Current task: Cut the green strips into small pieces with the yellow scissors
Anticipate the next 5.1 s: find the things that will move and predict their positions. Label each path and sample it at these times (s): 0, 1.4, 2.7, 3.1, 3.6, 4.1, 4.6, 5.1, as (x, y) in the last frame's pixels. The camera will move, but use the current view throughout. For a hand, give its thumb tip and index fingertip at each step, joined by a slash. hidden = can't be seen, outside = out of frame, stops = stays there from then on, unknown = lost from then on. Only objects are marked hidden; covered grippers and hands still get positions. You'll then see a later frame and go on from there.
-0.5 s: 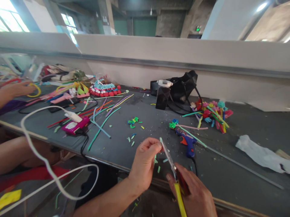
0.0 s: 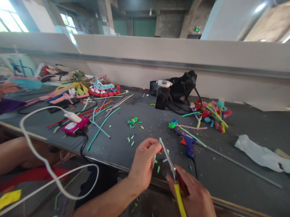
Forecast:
yellow and red handled scissors: (175, 179) (191, 172) (175, 179) (174, 178) (174, 179) (178, 178) (193, 167) (194, 170)
short light green strip piece: (160, 140) hidden (160, 141) (160, 141) (160, 141) (161, 142) (177, 174) (170, 160)
left hand: (162, 146)/(160, 149) (178, 180)/(175, 183) (162, 146)/(160, 150) (161, 146)/(159, 150) (161, 146)/(160, 149) (162, 147)/(160, 150) (174, 176)/(171, 180) (176, 176)/(175, 179)
right hand: (170, 177)/(171, 167) (178, 169)/(178, 160) (168, 178)/(173, 166) (167, 178)/(172, 166) (168, 179)/(171, 167) (170, 177)/(171, 170) (179, 168)/(179, 158) (178, 167)/(182, 157)

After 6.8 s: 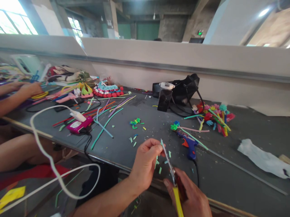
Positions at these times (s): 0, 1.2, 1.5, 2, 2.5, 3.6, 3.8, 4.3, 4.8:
yellow and red handled scissors: (174, 182) (187, 179) (187, 178) (193, 171) (195, 172) (176, 180) (176, 180) (177, 182) (191, 173)
short light green strip piece: hidden hidden hidden (173, 164) hidden (161, 142) (161, 141) (161, 142) (178, 168)
left hand: (163, 147)/(161, 151) (147, 145)/(146, 147) (146, 148)/(146, 151) (170, 166)/(169, 166) (177, 179)/(177, 179) (163, 146)/(162, 148) (163, 146)/(161, 147) (163, 147)/(161, 148) (174, 171)/(173, 173)
right hand: (167, 181)/(170, 170) (175, 177)/(175, 173) (175, 177)/(175, 173) (178, 167)/(179, 159) (181, 167)/(183, 160) (171, 178)/(173, 167) (171, 178)/(172, 168) (173, 180)/(172, 170) (179, 172)/(178, 163)

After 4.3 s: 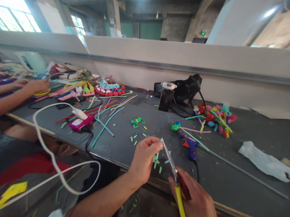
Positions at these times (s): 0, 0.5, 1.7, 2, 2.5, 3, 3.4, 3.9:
yellow and red handled scissors: (176, 181) (191, 173) (197, 180) (190, 178) (175, 181) stops
short light green strip piece: (162, 141) (178, 167) (179, 180) (172, 156) (162, 142) stops
left hand: (163, 146)/(161, 147) (174, 171)/(173, 172) (176, 183)/(176, 181) (171, 161)/(169, 162) (163, 147)/(161, 149) (162, 146)/(160, 147) stops
right hand: (173, 179)/(172, 170) (179, 171)/(178, 163) (182, 174)/(184, 163) (179, 174)/(180, 164) (171, 178)/(172, 167) (169, 179)/(169, 170) (169, 180)/(170, 171) (172, 179)/(171, 171)

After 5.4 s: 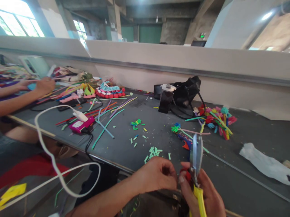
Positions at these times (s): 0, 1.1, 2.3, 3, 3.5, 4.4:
yellow and red handled scissors: (195, 183) (174, 182) (192, 182) (200, 180) (186, 181) (175, 181)
short light green strip piece: hidden (160, 143) (176, 165) (180, 178) (167, 147) (162, 143)
left hand: (176, 186)/(175, 185) (161, 148)/(158, 150) (173, 171)/(172, 171) (181, 183)/(176, 183) (167, 151)/(165, 155) (162, 146)/(161, 151)
right hand: (182, 175)/(184, 167) (170, 181)/(172, 170) (178, 176)/(180, 167) (182, 174)/(186, 166) (179, 178)/(181, 169) (173, 179)/(175, 167)

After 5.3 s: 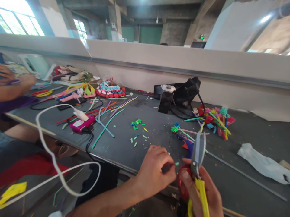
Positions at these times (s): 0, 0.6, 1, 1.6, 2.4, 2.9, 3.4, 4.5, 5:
yellow and red handled scissors: (196, 175) (200, 176) (191, 178) (175, 179) (190, 177) (195, 179) (193, 177) (193, 173) (189, 174)
short light green strip piece: (177, 164) (180, 175) (169, 152) (162, 143) (145, 134) hidden hidden hidden hidden
short light green strip piece: hidden hidden hidden hidden hidden hidden (150, 142) hidden (171, 152)
left hand: (172, 166)/(172, 171) (179, 176)/(177, 180) (171, 157)/(168, 159) (163, 148)/(161, 151) (143, 138)/(145, 140) (148, 149)/(149, 153) (147, 145)/(149, 148) (178, 180)/(177, 180) (171, 160)/(169, 159)
right hand: (182, 169)/(185, 162) (183, 168)/(187, 162) (179, 172)/(183, 164) (171, 176)/(172, 167) (178, 173)/(179, 169) (181, 175)/(182, 169) (178, 173)/(180, 167) (178, 168)/(182, 161) (176, 168)/(178, 162)

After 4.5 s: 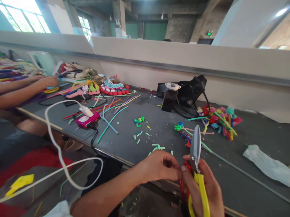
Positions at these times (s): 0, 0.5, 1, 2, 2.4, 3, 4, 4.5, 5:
yellow and red handled scissors: (196, 171) (192, 172) (176, 174) (174, 174) (174, 175) hidden (196, 172) (185, 173) (175, 175)
short light green strip piece: hidden (174, 150) (164, 138) (164, 137) (164, 138) (178, 168) (180, 172) (174, 153) (163, 137)
left hand: (181, 177)/(179, 177) (174, 158)/(172, 156) (166, 143)/(163, 143) (166, 144)/(163, 144) (166, 144)/(164, 144) (176, 171)/(174, 172) (177, 176)/(178, 177) (174, 159)/(172, 160) (163, 141)/(163, 145)
right hand: (181, 165)/(185, 159) (179, 166)/(181, 159) (169, 172)/(171, 163) stops

